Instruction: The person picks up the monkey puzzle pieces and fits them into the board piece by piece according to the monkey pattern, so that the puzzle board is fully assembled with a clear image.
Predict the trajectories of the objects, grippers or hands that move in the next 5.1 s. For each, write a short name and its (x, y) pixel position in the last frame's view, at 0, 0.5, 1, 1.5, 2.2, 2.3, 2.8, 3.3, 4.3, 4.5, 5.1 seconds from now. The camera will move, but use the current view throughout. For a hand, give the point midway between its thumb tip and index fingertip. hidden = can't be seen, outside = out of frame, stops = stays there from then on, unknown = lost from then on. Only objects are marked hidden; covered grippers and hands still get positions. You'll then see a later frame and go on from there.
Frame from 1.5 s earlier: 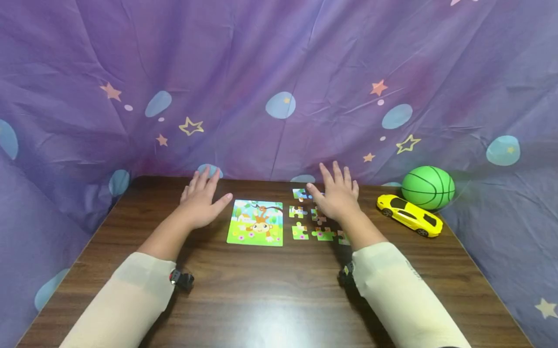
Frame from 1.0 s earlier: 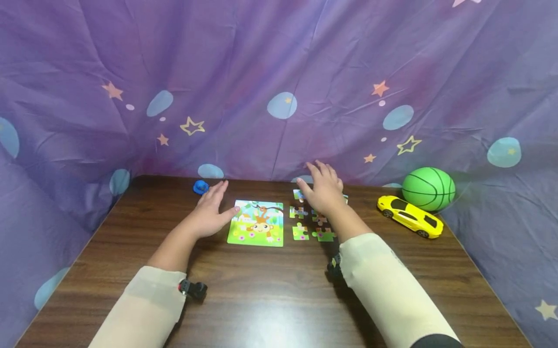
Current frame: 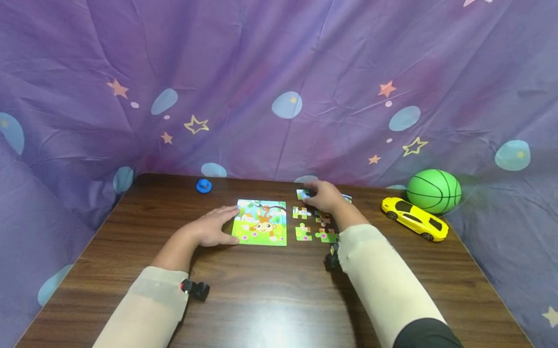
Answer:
pale blue corner puzzle piece with leaves: (303, 194) (304, 192) (299, 192) (276, 192) (252, 200) (251, 203) (246, 207) stops
right hand: (311, 191) (310, 191) (304, 190) (284, 190) (260, 197) (259, 199) (256, 207) stops

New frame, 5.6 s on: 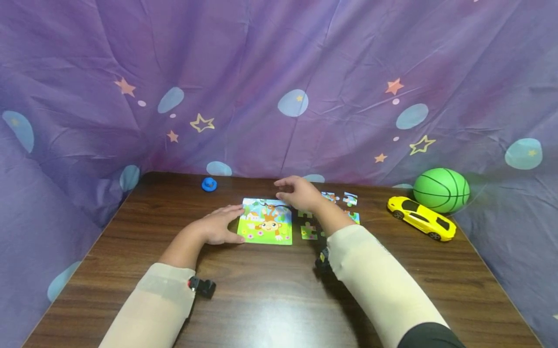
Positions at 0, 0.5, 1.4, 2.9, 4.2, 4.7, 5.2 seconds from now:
blue edge puzzle piece with branch and monkey tail: (330, 196) (330, 196) (327, 197) (287, 201) (265, 206) stops
right hand: (284, 190) (323, 185) (333, 194) (296, 196) (275, 206) stops

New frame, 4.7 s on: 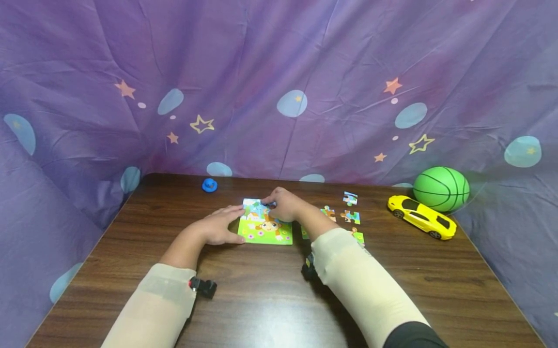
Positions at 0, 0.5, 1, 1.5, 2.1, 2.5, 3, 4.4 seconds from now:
blue corner puzzle piece with dark branch: (350, 198) (350, 198) (350, 198) (350, 198) (350, 197) (350, 197) (351, 197) (321, 194)
right hand: (274, 207) (273, 207) (272, 207) (292, 195) (343, 190) (355, 194) (355, 197) (325, 193)

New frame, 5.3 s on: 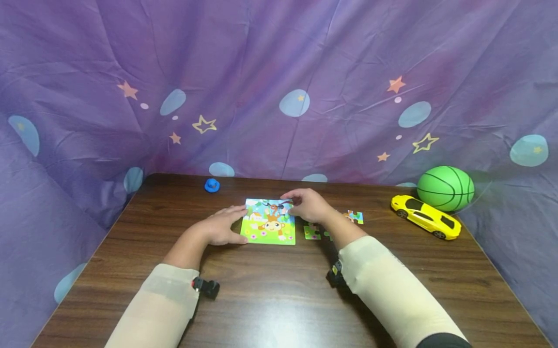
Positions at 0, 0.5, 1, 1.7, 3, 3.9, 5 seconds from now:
green and white edge puzzle piece: hidden hidden hidden hidden (309, 209) (266, 212) (253, 218)
right hand: (293, 205) (290, 208) (288, 210) (289, 205) (316, 207) (277, 208) (264, 218)

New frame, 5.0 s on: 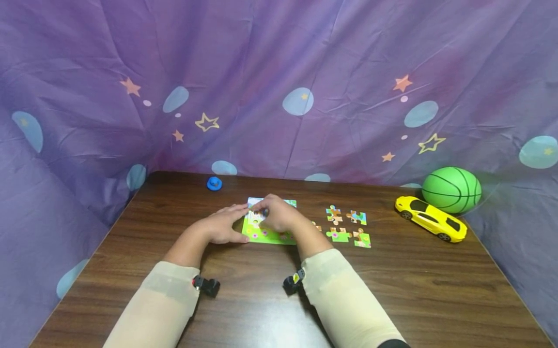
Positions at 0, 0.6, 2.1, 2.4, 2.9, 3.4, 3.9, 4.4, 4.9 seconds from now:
orange monkey center puzzle piece: (334, 215) (334, 215) (334, 215) (334, 215) (333, 214) (336, 211) (322, 208) (289, 212) (273, 216)
right hand: (266, 218) (262, 217) (331, 200) (339, 203) (338, 211) (341, 207) (328, 202) (295, 203) (278, 203)

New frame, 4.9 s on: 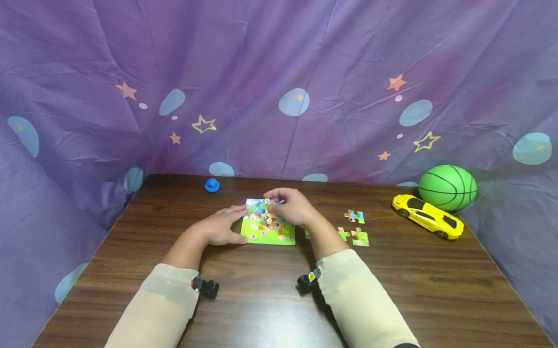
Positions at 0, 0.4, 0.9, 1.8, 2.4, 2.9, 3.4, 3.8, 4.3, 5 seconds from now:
right hand: (276, 203) (277, 209) (278, 213) (276, 220) (274, 220) (275, 216) (313, 204) (353, 205) (362, 213) (362, 213)

